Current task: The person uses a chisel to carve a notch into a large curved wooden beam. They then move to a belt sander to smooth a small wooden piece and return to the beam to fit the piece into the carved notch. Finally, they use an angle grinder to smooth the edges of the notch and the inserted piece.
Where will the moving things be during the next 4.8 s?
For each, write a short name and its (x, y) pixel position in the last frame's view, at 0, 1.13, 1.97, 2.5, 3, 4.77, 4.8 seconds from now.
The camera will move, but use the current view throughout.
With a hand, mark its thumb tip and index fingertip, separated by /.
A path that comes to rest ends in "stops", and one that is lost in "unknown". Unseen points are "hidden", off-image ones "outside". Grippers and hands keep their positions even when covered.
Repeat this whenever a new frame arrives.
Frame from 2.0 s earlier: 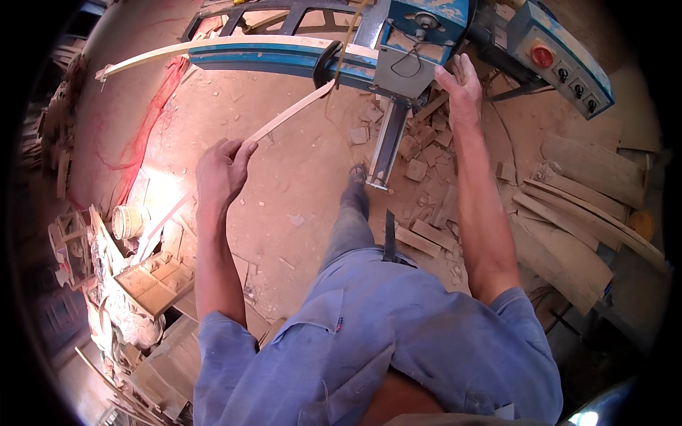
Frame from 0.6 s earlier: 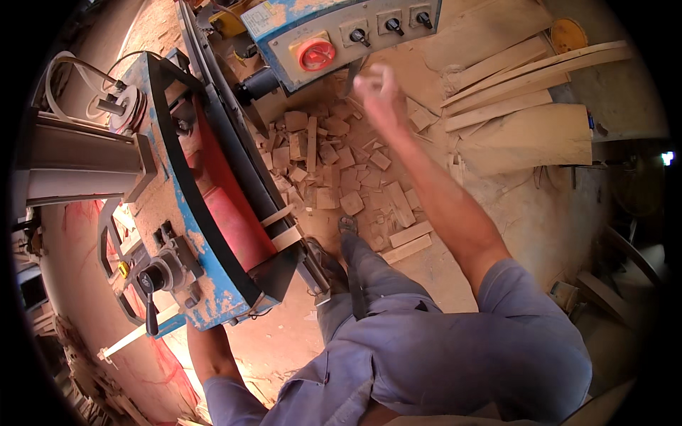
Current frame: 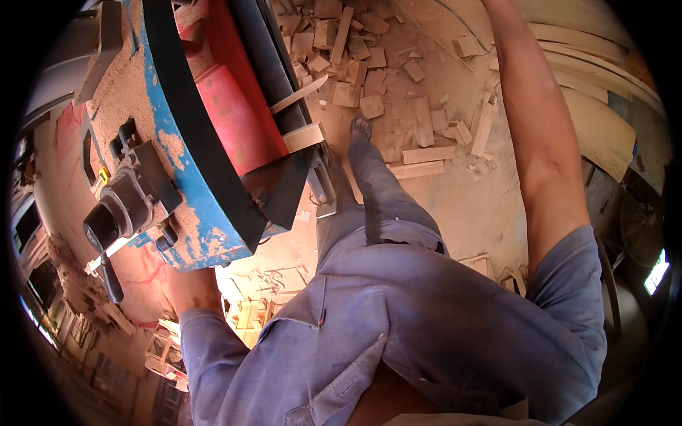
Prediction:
long thin wooden strip: (297, 95) (317, 112) (321, 115) (319, 110) (317, 103) (316, 90) (317, 89)
blue sliding saw carriage with clamp: (170, 181) (163, 183) (178, 190) (176, 188) (167, 167) (167, 149) (168, 149)
left hand: (198, 196)/(196, 197) (201, 201)/(199, 200) (227, 202)/(224, 201) (226, 196)/(224, 195) (222, 179)/(221, 177) (221, 158)/(221, 157) (221, 159)/(221, 157)
right hand: outside (367, 90)/(363, 92) (372, 89)/(369, 88) (372, 86)/(369, 85) (370, 80)/(366, 81) (373, 72)/(367, 70) (373, 72)/(367, 69)

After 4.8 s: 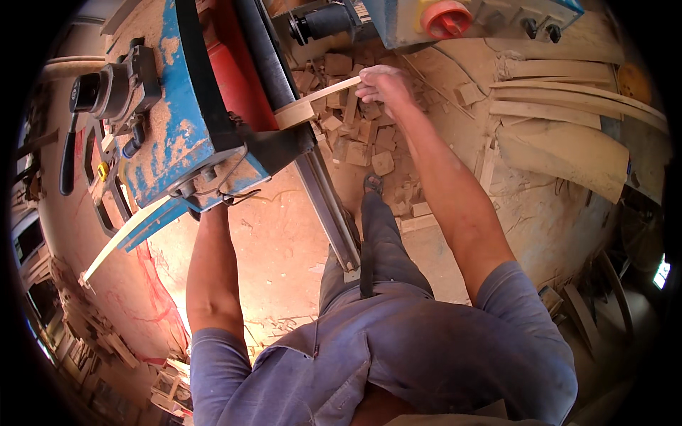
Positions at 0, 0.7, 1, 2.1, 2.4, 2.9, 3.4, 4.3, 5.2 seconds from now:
long thin wooden strip: (314, 96) (312, 94) (312, 94) (286, 99) (294, 90) (306, 89) (323, 104) hidden hidden
short wooden piece: hidden hidden hidden (385, 92) (479, 100) (497, 69) hidden hidden (527, 343)
blue sliding saw carriage with clamp: (170, 117) (174, 120) (169, 119) (158, 132) (172, 103) (210, 74) (232, 92) (208, 87) (208, 87)
left hand: (220, 164)/(220, 165) (220, 165)/(220, 166) (219, 166)/(220, 167) (218, 166)/(220, 166) (223, 166)/(226, 165) (213, 138)/(215, 135) (215, 145)/(218, 132) (245, 300)/(247, 297) (532, 348)/(532, 349)
right hand: (364, 74)/(359, 75) (361, 70)/(358, 71) (359, 70)/(356, 70) (408, 90)/(399, 90) (483, 78)/(478, 75) (481, 26)/(491, 34) (487, 14)/(490, 10) (460, 303)/(459, 300) (507, 355)/(505, 352)

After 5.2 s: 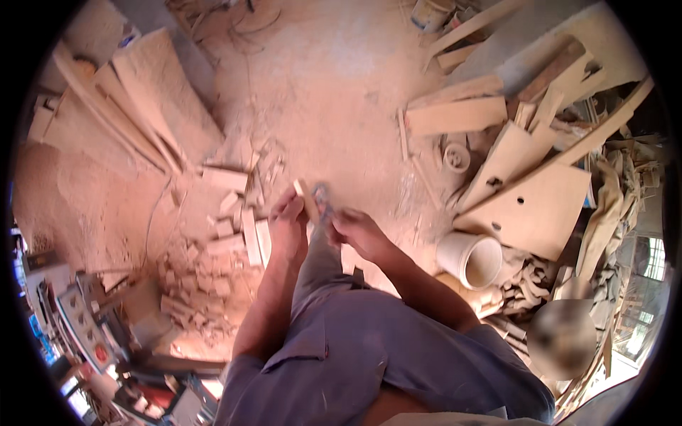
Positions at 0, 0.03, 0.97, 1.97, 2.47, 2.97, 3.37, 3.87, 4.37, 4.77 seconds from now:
short wooden piece: (306, 198) (300, 186) outside outside outside outside outside hidden outside outside
left hand: (300, 199)/(310, 190) (299, 188)/(309, 179) outside outside outside outside outside outside outside outside
right hand: (341, 219)/(336, 223) (347, 213)/(344, 216) (391, 9)/(392, 11) outside outside outside outside outside outside outside

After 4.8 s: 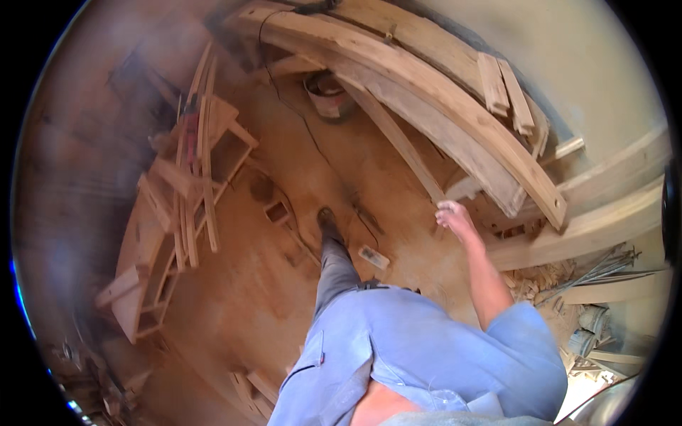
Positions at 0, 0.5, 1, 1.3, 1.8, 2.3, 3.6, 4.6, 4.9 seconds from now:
short wooden piece: (277, 290) (232, 26) (304, 21) (316, 21) (317, 22) (317, 22) (317, 22) (349, 51) (348, 48)
angle grinder with orange disc: (317, 6) (317, 6) (317, 6) (317, 6) (327, 7) (303, 7) (280, 51) (303, 56) (314, 55)
left hand: (298, 353)/(298, 356) (229, 46)/(233, 45) (299, 32)/(301, 36) (304, 30)/(301, 34) (315, 14)/(316, 11) (287, 5)/(301, 22) (297, 35)/(304, 37) (346, 47)/(353, 47) (344, 47)/(352, 46)
right hand: (440, 213)/(438, 206) (383, 153)/(382, 153) (357, 115)/(359, 118) (336, 148)/(339, 154) (254, 86)/(259, 92) (274, 13)/(286, 21) (260, 47)/(274, 55) (285, 51)/(293, 60) (294, 48)/(302, 57)

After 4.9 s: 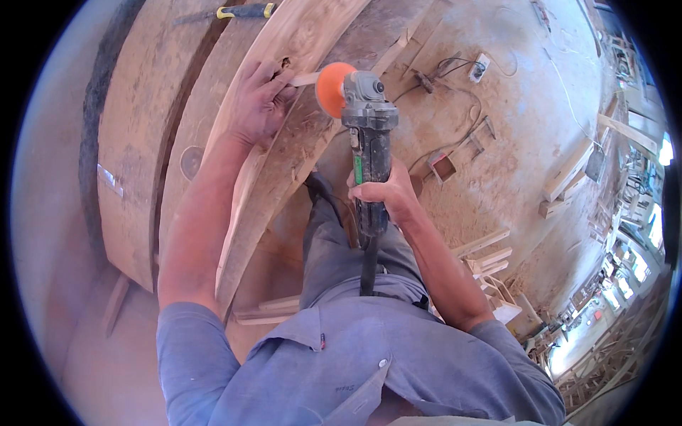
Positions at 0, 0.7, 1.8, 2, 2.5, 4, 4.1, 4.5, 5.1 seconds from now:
angle grinder with orange disc: (370, 144) (378, 147) (365, 139) (372, 141) (369, 141) (359, 138) (361, 137) (391, 156) (388, 156)
right hand: (358, 191)/(356, 169) (362, 191)/(363, 167) (355, 185)/(356, 158) (356, 184)/(360, 155) (349, 185)/(356, 152) (345, 185)/(353, 155) (346, 185)/(353, 155) (377, 195)/(378, 171) (372, 197)/(377, 169)

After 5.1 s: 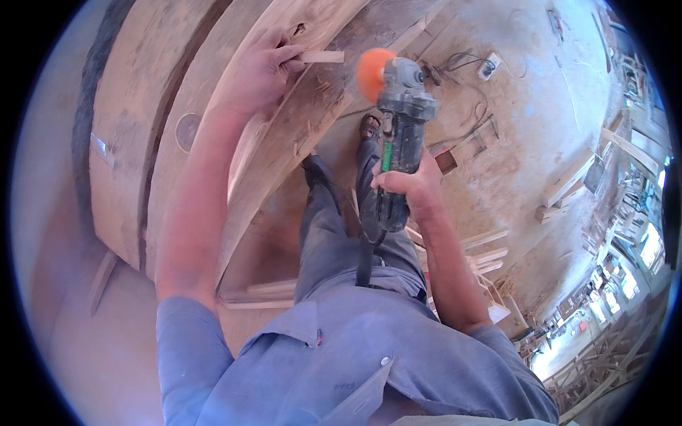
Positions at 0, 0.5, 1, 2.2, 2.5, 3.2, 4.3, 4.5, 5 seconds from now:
angle grinder with orange disc: (402, 135) (372, 129) (371, 124) (380, 134) (379, 132) (385, 132) (383, 122) (383, 120) (374, 116)
right hand: (381, 177)/(388, 149) (356, 176)/(363, 142) (353, 172)/(362, 138) (373, 180)/(363, 152) (373, 179)/(361, 154) (373, 180)/(371, 156) (363, 169)/(371, 142) (364, 167)/(373, 138) (359, 163)/(369, 134)

